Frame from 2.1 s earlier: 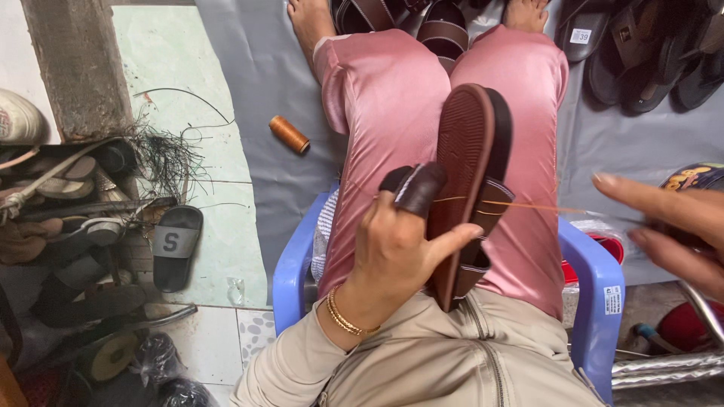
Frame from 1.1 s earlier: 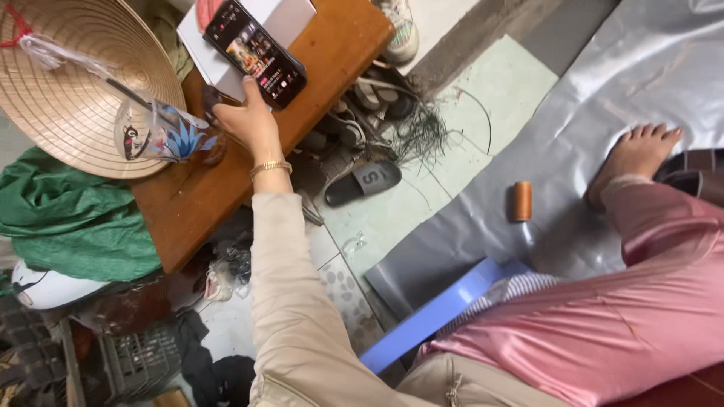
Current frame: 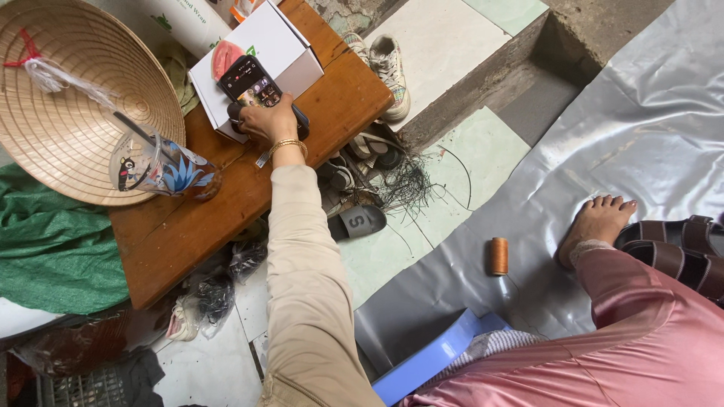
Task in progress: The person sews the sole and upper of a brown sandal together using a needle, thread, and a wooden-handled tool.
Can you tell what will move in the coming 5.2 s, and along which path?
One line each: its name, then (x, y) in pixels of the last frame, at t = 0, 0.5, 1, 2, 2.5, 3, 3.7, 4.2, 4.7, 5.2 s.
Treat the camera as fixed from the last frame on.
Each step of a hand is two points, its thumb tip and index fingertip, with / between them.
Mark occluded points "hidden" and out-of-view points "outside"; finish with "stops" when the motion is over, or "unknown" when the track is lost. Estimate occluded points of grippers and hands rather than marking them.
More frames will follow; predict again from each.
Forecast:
left hand: (291, 95)/(253, 112) (286, 97)/(248, 112) (286, 97)/(252, 115) (288, 101)/(254, 119) (286, 122)/(261, 139) (643, 391)/(659, 343) outside outside outside outside
right hand: (622, 235)/(621, 205) (626, 242)/(626, 206) (620, 235)/(624, 205) (623, 235)/(625, 206) (625, 240)/(629, 206) outside outside outside outside outside

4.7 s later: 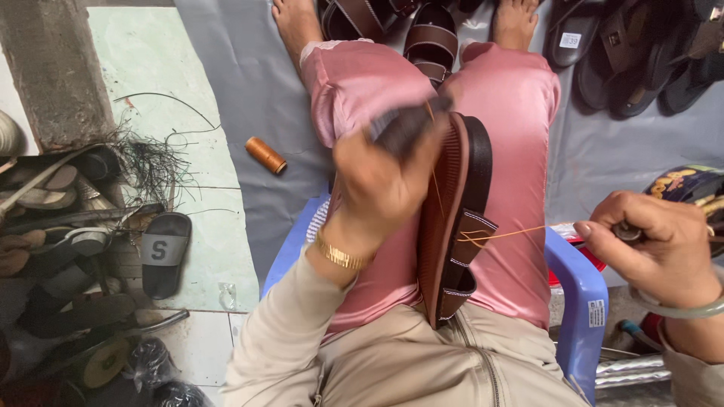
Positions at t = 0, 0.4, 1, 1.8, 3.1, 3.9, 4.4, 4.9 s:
wooden-handled awl: (624, 232) (578, 234) (536, 238) (530, 225) (518, 239) (521, 242) (518, 242) (515, 243)
orange sewing thread: (492, 236) (416, 168) (430, 219) (430, 219) (420, 233) (450, 226) (496, 237) (467, 232)
left hand: (427, 122)/(420, 116) outside/(311, 13) (451, 272)/(442, 149) (458, 273)/(463, 146) (395, 241)/(376, 251) (478, 258)/(437, 191) (461, 290)/(385, 307) (449, 298)/(416, 264)
right hand: (581, 224)/(598, 242) (539, 219)/(562, 245) (535, 253)/(497, 222) (520, 239)/(490, 215) (503, 240)/(470, 207) (514, 255)/(486, 205) (541, 250)/(533, 248) (504, 255)/(496, 235)

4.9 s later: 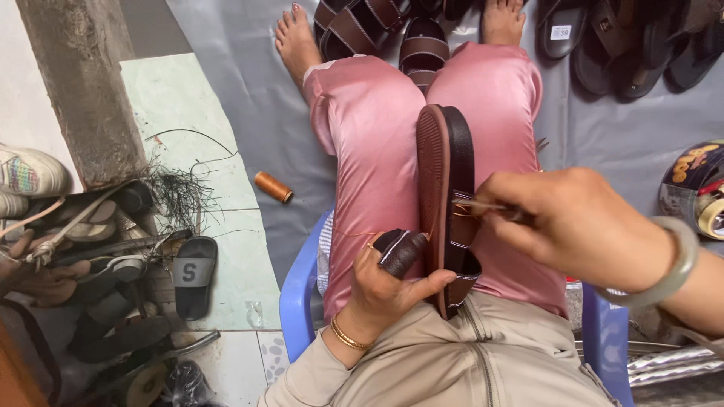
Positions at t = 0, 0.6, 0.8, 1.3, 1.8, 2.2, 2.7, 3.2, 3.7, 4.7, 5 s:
wooden-handled awl: (507, 211) (549, 231) (564, 238) (565, 228) (566, 218) (567, 211) (577, 179) (519, 204) (524, 198) (476, 197) (505, 206)
orange sewing thread: (462, 208) (476, 214) (486, 211) (490, 216) (483, 206) (480, 202) (423, 182) (422, 195) (422, 195) (427, 193) (432, 195)
left hand: (453, 275)/(416, 244) (448, 273)/(405, 206) (448, 272)/(407, 196) (444, 266)/(409, 195) (437, 273)/(396, 247) (371, 64)/(337, 53) (245, 32)/(273, 64) (446, 240)/(421, 117) (459, 238)/(437, 120) (415, 210)/(418, 167) (458, 220)/(418, 163)
right hand: (498, 224)/(488, 206) (595, 189)/(598, 189) (549, 230)/(542, 214) (592, 212)/(595, 223) (628, 199)/(609, 172) (528, 213)/(537, 215) (551, 187)/(554, 176) (514, 219)/(474, 191) (515, 218)/(481, 189) (479, 208)/(463, 167) (504, 213)/(467, 174)

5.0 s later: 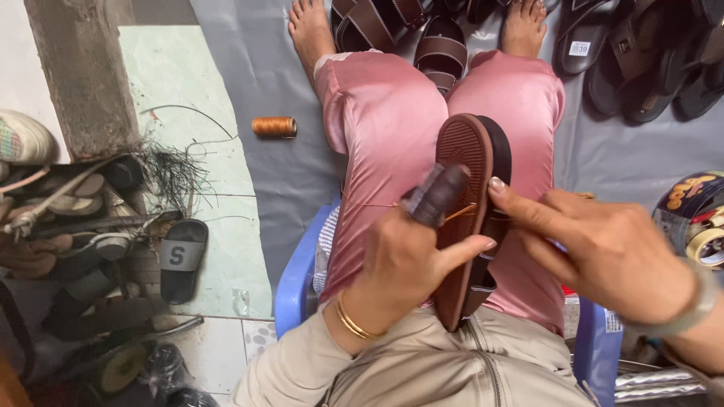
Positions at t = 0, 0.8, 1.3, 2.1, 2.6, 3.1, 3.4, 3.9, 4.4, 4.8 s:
wooden-handled awl: (532, 230) (540, 223) (513, 227) (572, 220) (561, 219) (550, 218) (518, 208) (535, 218) (517, 214) (531, 218)
orange sewing thread: (460, 211) (486, 226) (488, 224) (521, 214) (433, 193) (457, 200) (457, 200) (465, 227) (453, 210) (512, 217)
left hand: (483, 240)/(450, 178) (472, 283)/(423, 259) (471, 282)/(440, 237) outside/(419, 14) (282, 81)/(282, 96) (471, 245)/(470, 142) (479, 243)/(474, 142) (452, 317)/(458, 307) (474, 237)/(445, 173) (485, 252)/(415, 268)
right hand: (529, 236)/(497, 193) (525, 235)/(521, 220) (525, 217)/(542, 225) (533, 229)/(535, 230) (570, 226)/(560, 195) (562, 223)/(502, 205) (522, 222)/(496, 202) (519, 235)/(529, 202) (512, 227)/(501, 186) (615, 261)/(590, 247)

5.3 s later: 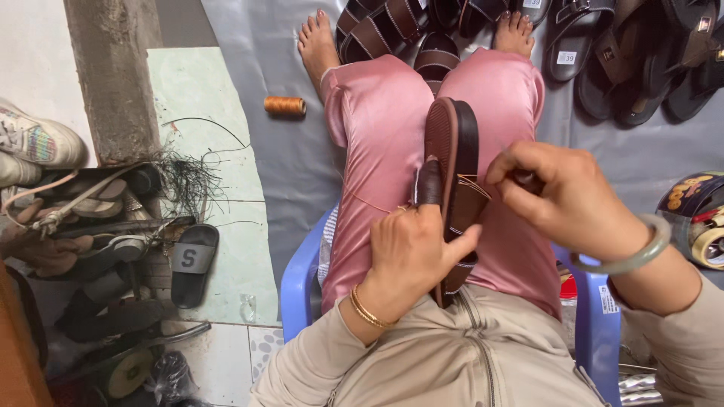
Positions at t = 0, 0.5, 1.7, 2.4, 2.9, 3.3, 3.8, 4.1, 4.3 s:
brown sandal being stitched: (455, 201) (443, 208) (451, 190) (437, 187) (431, 165) (399, 161) (430, 162) (458, 184) (445, 196)
wooden-handled awl: (525, 180) hidden (547, 196) (486, 199) (533, 138) (597, 126) hidden hidden hidden
orange sewing thread: (473, 185) (501, 199) (480, 184) (440, 184) (440, 123) (492, 100) (525, 134) hidden hidden
left hand: (477, 227)/(428, 226) (461, 246)/(411, 266) (337, 14)/(349, 32) (287, 157)/(279, 148) (409, 261)/(376, 266) (374, 251)/(380, 208) (412, 264)/(390, 254) (446, 288)/(409, 291) (438, 288)/(386, 297)
right hand: (499, 182)/(494, 176) (609, 183)/(603, 196) (510, 199)/(527, 206) (453, 199)/(470, 202) (488, 129)/(503, 133) (550, 112)/(561, 130) (686, 119)/(676, 143) unknown

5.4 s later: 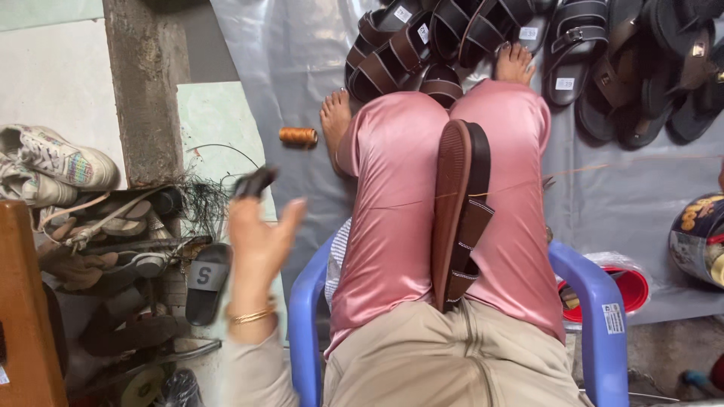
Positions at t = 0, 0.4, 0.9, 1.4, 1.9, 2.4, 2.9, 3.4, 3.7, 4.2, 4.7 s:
brown sandal being stitched: (460, 215) (451, 198) (450, 201) (458, 198) (462, 201) (465, 194) (452, 196) (452, 200) (450, 206) stops
wooden-handled awl: hidden (521, 181) (511, 186) (528, 180) (508, 173) (498, 185) (478, 183) (525, 251) (513, 188) (531, 191) (548, 193)
orange sewing thread: (520, 184) (426, 172) (426, 172) (426, 172) (426, 172) (437, 186) (431, 178) (486, 197) (464, 193) (520, 204) (429, 146)
left hand: (303, 206)/(277, 186) (454, 203)/(451, 106) (453, 207)/(451, 108) (465, 220)/(457, 107) (463, 215)/(439, 162) (426, 242)/(429, 236) (431, 189)/(412, 146) (456, 218)/(394, 230) (453, 245)/(411, 196) (418, 261)/(398, 210) (379, 3)/(387, 22)
right hand: (658, 162)/(652, 147) (512, 202)/(480, 172) (514, 195)/(469, 174) (524, 196)/(489, 176) (498, 185)/(488, 176) (486, 194)/(492, 175) (476, 195)/(462, 160) (541, 253)/(526, 250) (492, 195)/(490, 185) (662, 158)/(664, 137) (512, 203)/(509, 199)

